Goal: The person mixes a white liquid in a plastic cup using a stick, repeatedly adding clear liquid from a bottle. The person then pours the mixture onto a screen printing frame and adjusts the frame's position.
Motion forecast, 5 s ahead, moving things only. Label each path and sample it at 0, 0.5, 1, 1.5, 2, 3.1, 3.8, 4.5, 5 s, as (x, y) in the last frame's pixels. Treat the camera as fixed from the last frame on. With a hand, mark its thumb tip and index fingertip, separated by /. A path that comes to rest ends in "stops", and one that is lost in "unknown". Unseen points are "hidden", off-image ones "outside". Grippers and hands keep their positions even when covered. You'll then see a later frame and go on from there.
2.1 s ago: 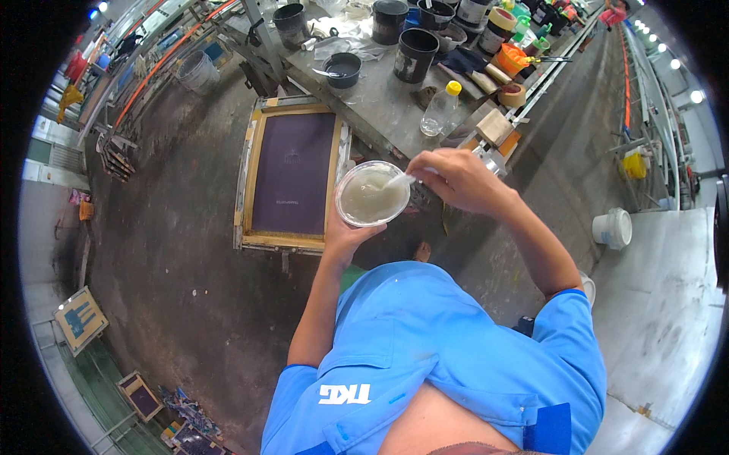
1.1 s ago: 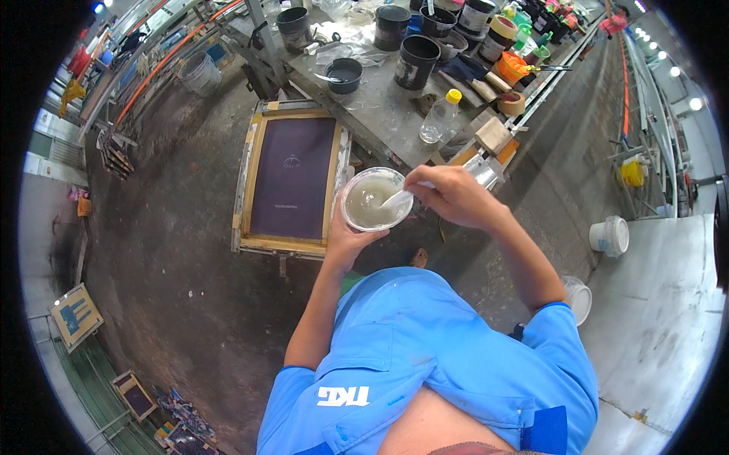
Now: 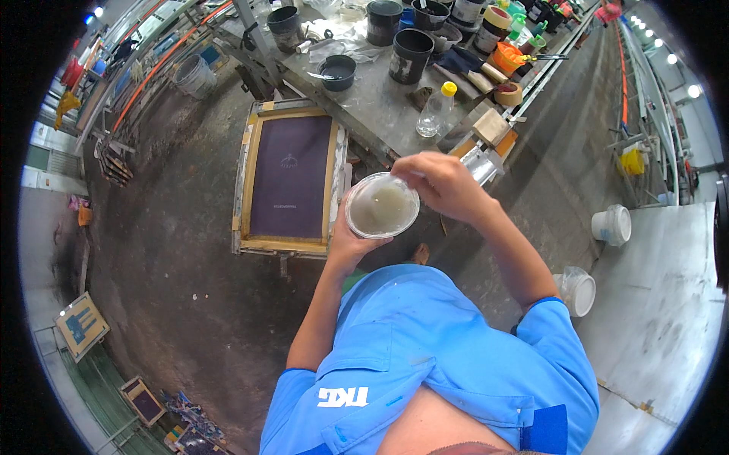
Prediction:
white plastic stirring stick: (384, 185) (380, 180) (384, 171) (390, 174) (399, 196) (391, 177) (403, 190) (396, 188) (417, 200)
left hand: (392, 239)/(361, 186) (391, 237)/(357, 185) (390, 235)/(358, 184) (389, 232)/(355, 182) (389, 230)/(355, 181) (391, 233)/(363, 182) (389, 232)/(361, 180) (397, 238)/(376, 183) (404, 243)/(388, 184)
right hand: (404, 182)/(398, 172) (402, 180)/(399, 170) (409, 171)/(406, 160) (411, 171)/(407, 160) (412, 189)/(406, 177) (403, 178)/(399, 168) (407, 187)/(407, 180) (408, 185)/(405, 177) (426, 197)/(425, 191)

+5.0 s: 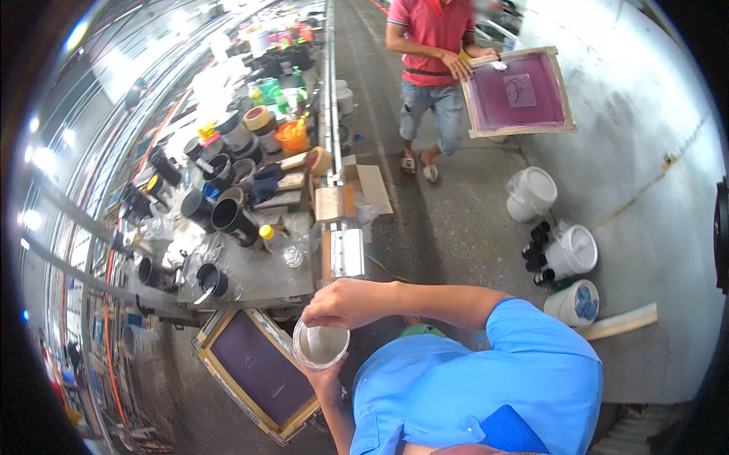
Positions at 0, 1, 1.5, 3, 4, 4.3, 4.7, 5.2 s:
clear plastic cup: (320, 342) (335, 333) (312, 343) (297, 370) (299, 354) (299, 354) (295, 353) (282, 339)
white plastic stirring stick: (313, 337) (318, 318) (313, 335) (276, 353) (276, 333) (276, 332) (272, 329) (258, 313)
clear bottle with yellow cap: (281, 247) (281, 247) (281, 247) (273, 253) (285, 335) (287, 330) (301, 312) (279, 264)
left hand: (349, 355)/(304, 329) (359, 352)/(318, 321) (340, 356)/(292, 340) (325, 373)/(279, 369) (326, 360)/(278, 359) (328, 360)/(277, 357) (325, 358)/(275, 354) (311, 348)/(261, 343)
right hand: (315, 329)/(313, 324) (338, 306)/(324, 298) (318, 323)/(308, 321) (275, 266)/(266, 241) (304, 322)/(279, 315) (309, 318)/(284, 310) (326, 302)/(296, 286) (291, 277)/(269, 254)

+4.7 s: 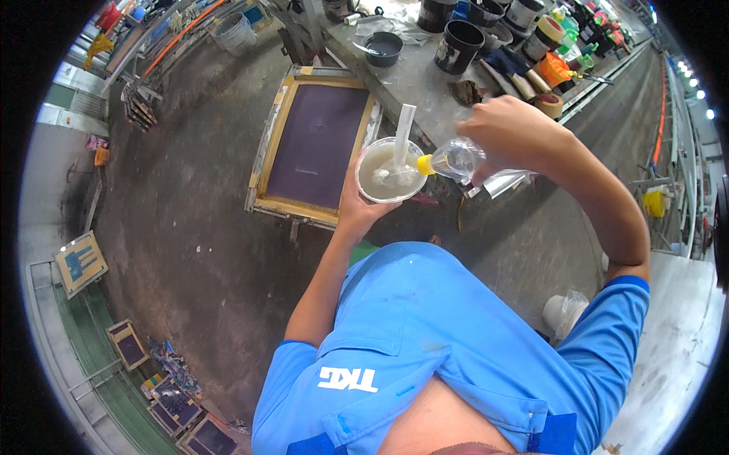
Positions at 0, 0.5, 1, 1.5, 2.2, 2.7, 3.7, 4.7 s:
clear plastic cup: (391, 171) (400, 149) (378, 170) (399, 172) (394, 175) (390, 170) (386, 161) (393, 169)
white plastic stirring stick: (403, 134) (414, 111) (389, 135) (421, 166) (410, 159) (402, 144) (424, 142) (400, 158)
clear bottle with yellow cap: (458, 159) (470, 111) (467, 102) (475, 101) stops
left hand: (406, 204)/(372, 150) (410, 185)/(377, 129) (394, 206)/(365, 151) (409, 207)/(393, 152) (403, 206)/(385, 152) (400, 202)/(378, 150) (398, 197)/(372, 146) (403, 205)/(373, 149)
right hand: (483, 181)/(478, 141) (466, 129)/(469, 96) (452, 120)/(464, 115) (428, 166)/(423, 153) (427, 158)/(421, 148) (424, 147)/(418, 136) (425, 146)/(419, 135) (425, 154)/(418, 145)

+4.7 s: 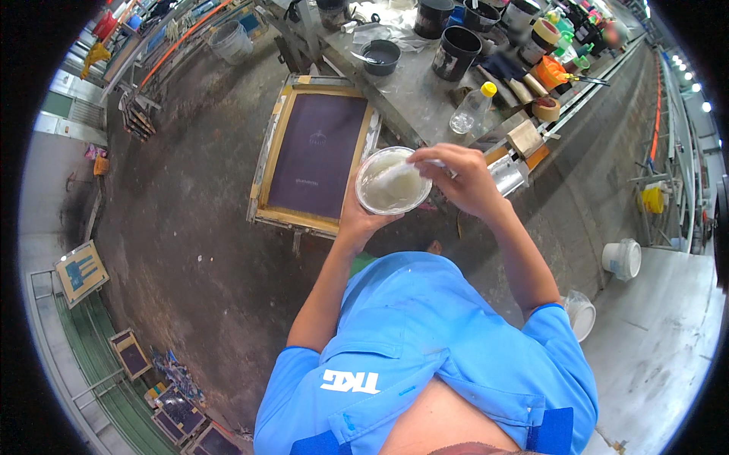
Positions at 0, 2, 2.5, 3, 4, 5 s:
clear plastic cup: (393, 181) (377, 183) (381, 185) (381, 182) (379, 186) (372, 191)
white plastic stirring stick: (400, 172) (401, 182) (387, 162) (408, 164) (398, 171) (375, 211)
left hand: (404, 216)/(373, 161) (391, 213)/(365, 166) (394, 217)/(365, 164) (395, 216)/(361, 164) (391, 214)/(350, 166) (387, 225)/(356, 170)
right hand: (425, 166)/(417, 158) (409, 173)/(406, 166) (407, 166)/(401, 155) (417, 160)/(413, 152) (424, 155)/(414, 158) (408, 214)/(383, 211)

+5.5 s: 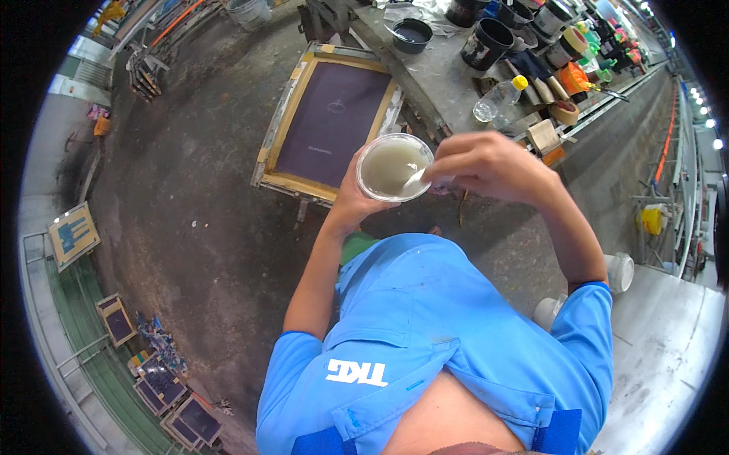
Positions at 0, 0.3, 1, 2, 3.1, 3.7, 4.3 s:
clear plastic cup: (394, 167) (397, 168) (401, 157) (409, 164) (422, 172) (379, 153) (403, 160)
white plastic stirring stick: (418, 179) (395, 177) (438, 160) (436, 167) (432, 142) (391, 126) (419, 134)
clear bottle with yellow cap: (498, 100) (498, 100) (498, 100) (498, 100) (498, 100) (486, 92) (468, 149)
left hand: (404, 205)/(381, 142) (408, 207)/(387, 142) (412, 195)/(381, 135) (420, 198)/(391, 141) (427, 207)/(404, 147) (400, 185)/(365, 138) (415, 191)/(382, 138)
right hand: (449, 179)/(424, 171) (430, 186)/(408, 181) (452, 156)/(445, 146) (453, 155)/(445, 147) (462, 117)/(462, 94) (477, 99)/(489, 80) (491, 172)/(484, 136)

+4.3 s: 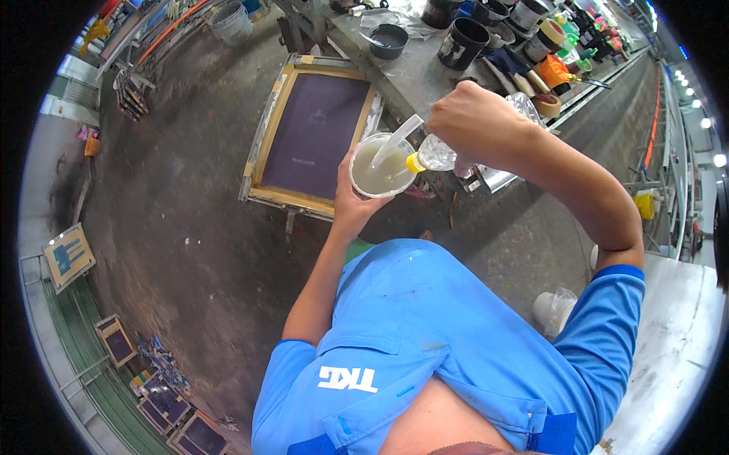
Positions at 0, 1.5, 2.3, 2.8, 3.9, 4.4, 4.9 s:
clear plastic cup: (383, 166) (379, 173) (368, 163) (364, 164) stops
white plastic stirring stick: (396, 139) (394, 151) (395, 155) (377, 160) (381, 146) (377, 158) (363, 153)
clear bottle with yellow cap: (444, 149) (477, 98) stops
left hand: (397, 195)/(360, 146) (390, 204)/(363, 154) (383, 194)/(356, 149) (382, 192)/(349, 152) (377, 188)/(337, 151) stops
right hand: (470, 169)/(459, 134) (442, 120)/(436, 111) (401, 150)/(395, 141) (389, 146)/(384, 141) (392, 137)/(387, 132) (381, 149)/(379, 146) (383, 146)/(375, 138)

